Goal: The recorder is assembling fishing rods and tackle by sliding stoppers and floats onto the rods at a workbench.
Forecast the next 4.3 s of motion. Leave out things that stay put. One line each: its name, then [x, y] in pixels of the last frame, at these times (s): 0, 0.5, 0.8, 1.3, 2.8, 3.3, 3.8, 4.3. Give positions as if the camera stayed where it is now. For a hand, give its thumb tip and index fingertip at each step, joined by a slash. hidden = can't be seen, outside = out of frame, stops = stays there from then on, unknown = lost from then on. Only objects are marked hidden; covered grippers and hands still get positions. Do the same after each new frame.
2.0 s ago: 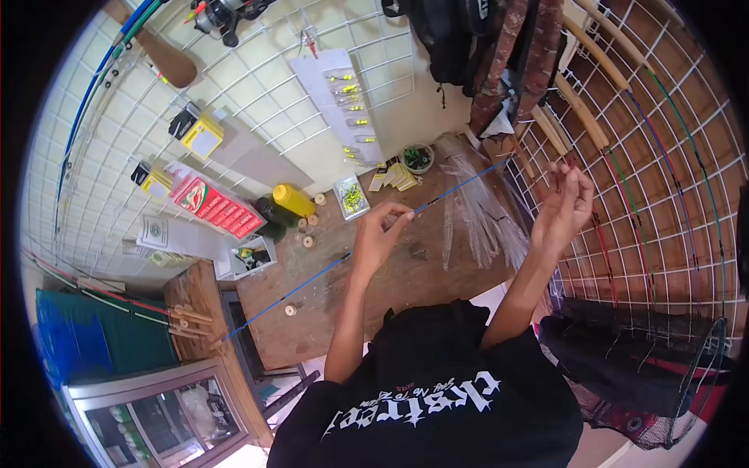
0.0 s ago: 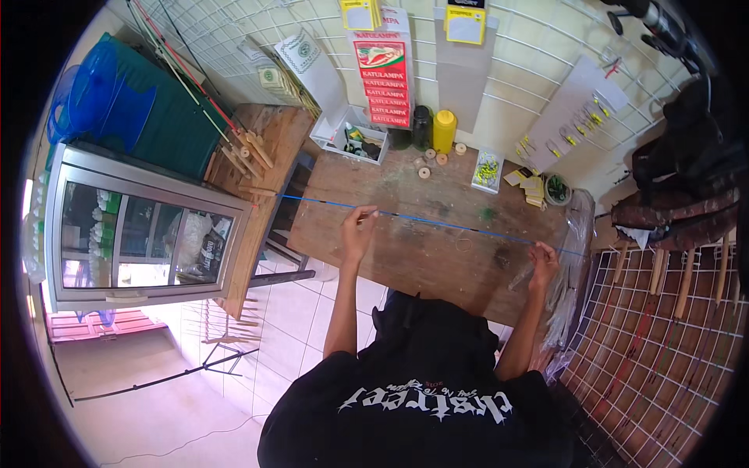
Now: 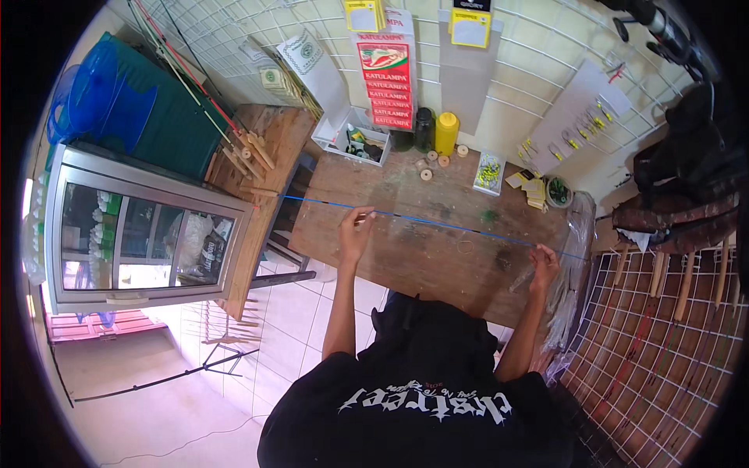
blue fishing rod with wooden handle: [410, 218] [394, 217] [389, 219] [387, 216] [411, 211] stops
thin clear fishing line: hidden hidden hidden hidden [427, 196] [465, 233] [494, 258] [517, 256]
left hand: [372, 215]/[370, 208] [340, 201]/[332, 196] [333, 197]/[325, 199] [331, 192]/[324, 196] [337, 147]/[334, 148] [410, 208]/[410, 209] [481, 250]/[478, 250] [514, 259]/[513, 252]
right hand: [539, 246]/[539, 245] [537, 244]/[539, 245] [533, 244]/[533, 245] [522, 245]/[523, 245] [522, 251]/[527, 250] [515, 258]/[518, 257] [507, 270]/[509, 265] [526, 268]/[526, 261]

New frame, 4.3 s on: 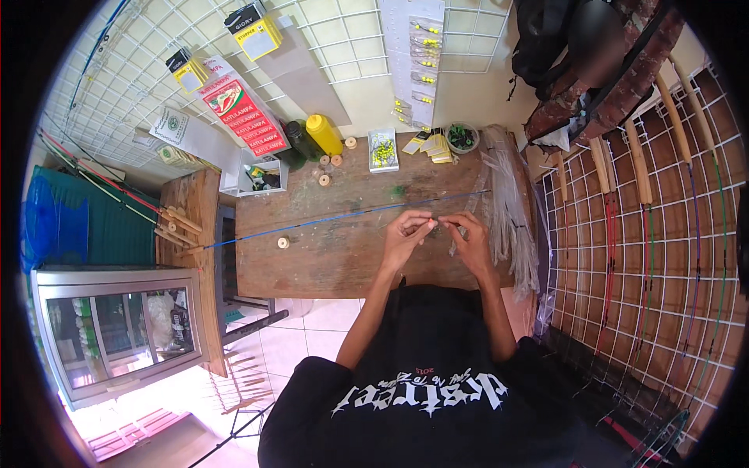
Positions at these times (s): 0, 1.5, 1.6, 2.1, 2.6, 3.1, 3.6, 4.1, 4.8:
small orange float bead: [435, 219] [431, 219] [430, 219] [431, 219] [432, 220] [433, 221] [431, 222] [434, 229] [442, 201]
thin clear fishing line: [433, 219] [430, 219] [429, 219] [429, 219] [430, 220] [432, 220] [430, 221] [433, 228] [442, 201]
right hand: [448, 226]/[445, 219] [440, 225]/[443, 216] [441, 225]/[444, 216] [440, 225]/[445, 216] [441, 226]/[445, 216] [441, 227]/[444, 217] [440, 228]/[443, 219] [442, 236]/[444, 227] [449, 219]/[449, 203]

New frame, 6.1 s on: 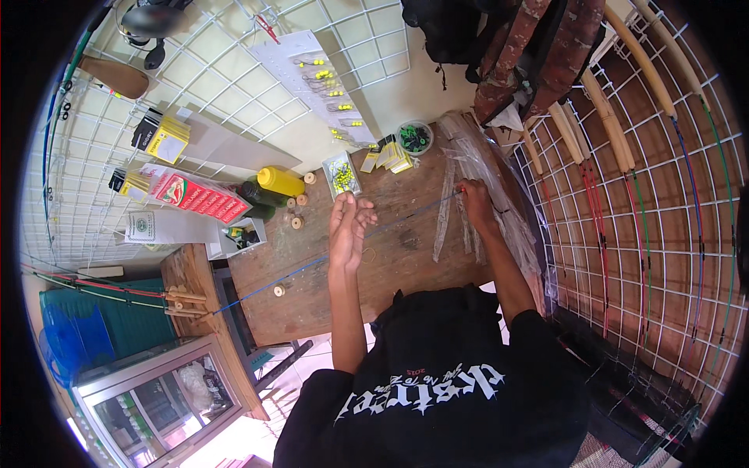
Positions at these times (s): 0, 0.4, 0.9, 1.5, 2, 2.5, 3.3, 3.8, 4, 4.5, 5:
small orange float bead: [456, 190] [453, 192] [441, 201] [438, 201] [448, 203] [451, 201] [452, 201] [452, 202] stops
thin clear fishing line: [404, 193] [403, 193] [399, 197] [427, 198] [445, 199] [448, 198] [450, 199] [450, 199] [451, 200] [448, 199] [443, 194]
left hand: [349, 198]/[353, 198] [358, 197]/[361, 197] [327, 196]/[332, 192] [394, 182]/[397, 181] [445, 190]/[443, 189] [447, 196]/[446, 192] [455, 202]/[450, 196] [453, 210]/[452, 201] [449, 206]/[448, 200] [449, 198]/[449, 192] [431, 190]/[431, 180]
right hand: [465, 193]/[460, 186] [456, 194]/[456, 189] [441, 201]/[443, 193] [445, 203]/[443, 196] [450, 205]/[451, 200] [452, 202]/[455, 194] [455, 206]/[453, 201] [457, 207]/[456, 202] [458, 206]/[457, 200] stops

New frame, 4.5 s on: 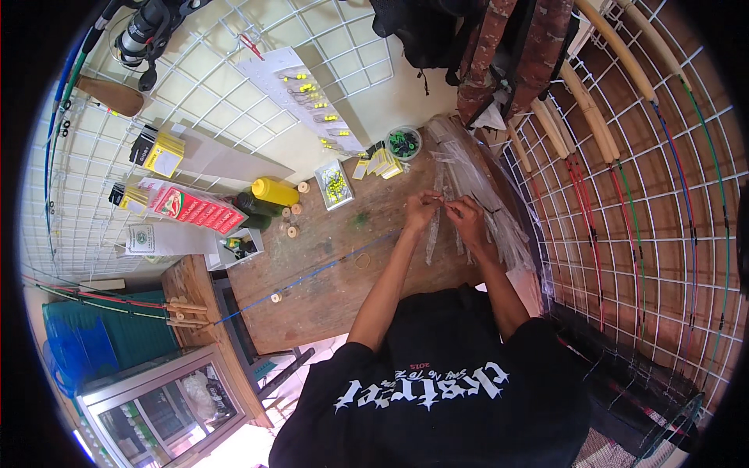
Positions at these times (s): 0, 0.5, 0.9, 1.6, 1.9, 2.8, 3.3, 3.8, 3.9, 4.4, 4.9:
thin clear fishing line: [440, 201] [434, 197] [427, 191] [420, 181] [416, 180] [397, 180] [392, 183] [388, 188] [396, 198] [399, 220] [404, 230]
left hand: [441, 201]/[440, 195] [423, 193]/[422, 184] [408, 184]/[405, 174] [409, 173]/[406, 160] [395, 171]/[390, 157] [348, 168]/[339, 157] [337, 174]/[329, 164] [350, 187]/[342, 178] [370, 198]/[364, 188] [394, 218]/[390, 210] [397, 234]/[393, 230]
right hand: [449, 209]/[448, 203] [453, 206]/[453, 200] [457, 204]/[457, 197] [439, 200]/[436, 196] [443, 198]/[441, 194] [453, 199]/[451, 192] [455, 202]/[455, 195] [455, 201]/[454, 186] [437, 206]/[436, 188] [409, 226]/[407, 222] [417, 227]/[419, 224]

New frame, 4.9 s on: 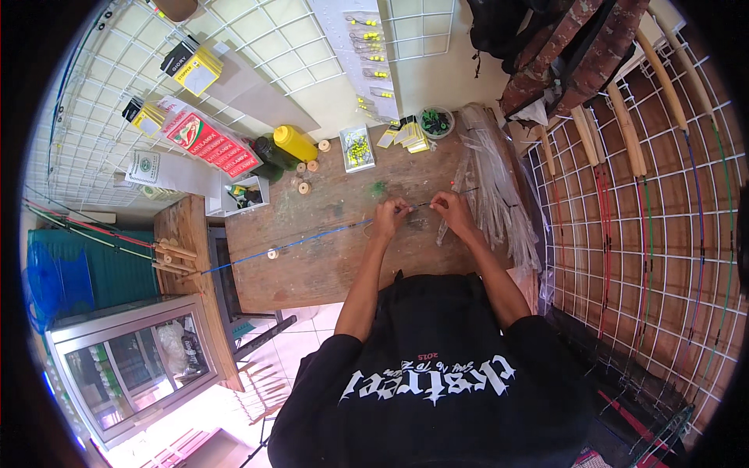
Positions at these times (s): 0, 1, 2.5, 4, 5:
thin clear fishing line: [419, 207] [394, 203] [392, 209] [386, 208] [384, 214]
left hand: [411, 210]/[407, 206] [359, 211]/[355, 210] [357, 213]/[354, 214] [351, 210]/[349, 213] [350, 212]/[348, 214]

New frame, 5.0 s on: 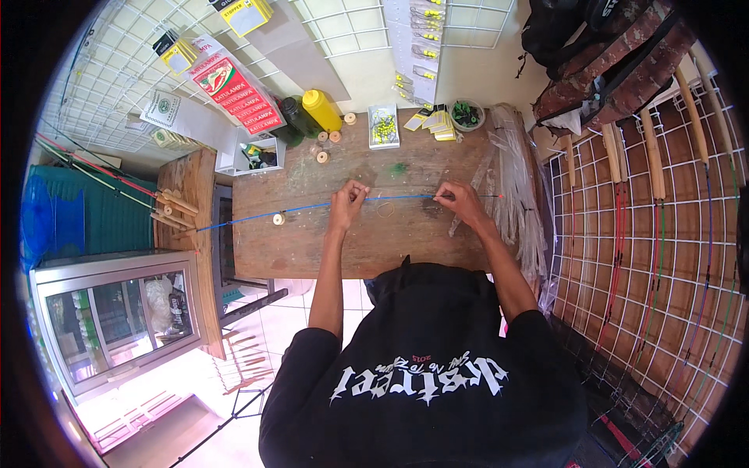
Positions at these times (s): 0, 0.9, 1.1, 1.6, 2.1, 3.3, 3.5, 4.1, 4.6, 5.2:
thin clear fishing line: [400, 197] [397, 196] [397, 196] [396, 195] [422, 194] [446, 201] [447, 201] [432, 204] [430, 206] [438, 194]
left hand: [366, 189]/[363, 192] [365, 188]/[362, 190] [364, 188]/[362, 191] [367, 190]/[363, 192] [387, 192]/[382, 178] [445, 197]/[444, 196] [443, 196]/[442, 195] [425, 195]/[425, 194] [421, 200]/[418, 198] [422, 190]/[419, 189]
right hand: [437, 200]/[442, 196] [435, 201]/[436, 196] [434, 200]/[436, 194] [427, 196]/[430, 194] [433, 195]/[435, 192] [455, 206]/[452, 208] [456, 205]/[454, 206] [447, 209]/[447, 211] [440, 212]/[445, 211] [453, 195]/[458, 196]

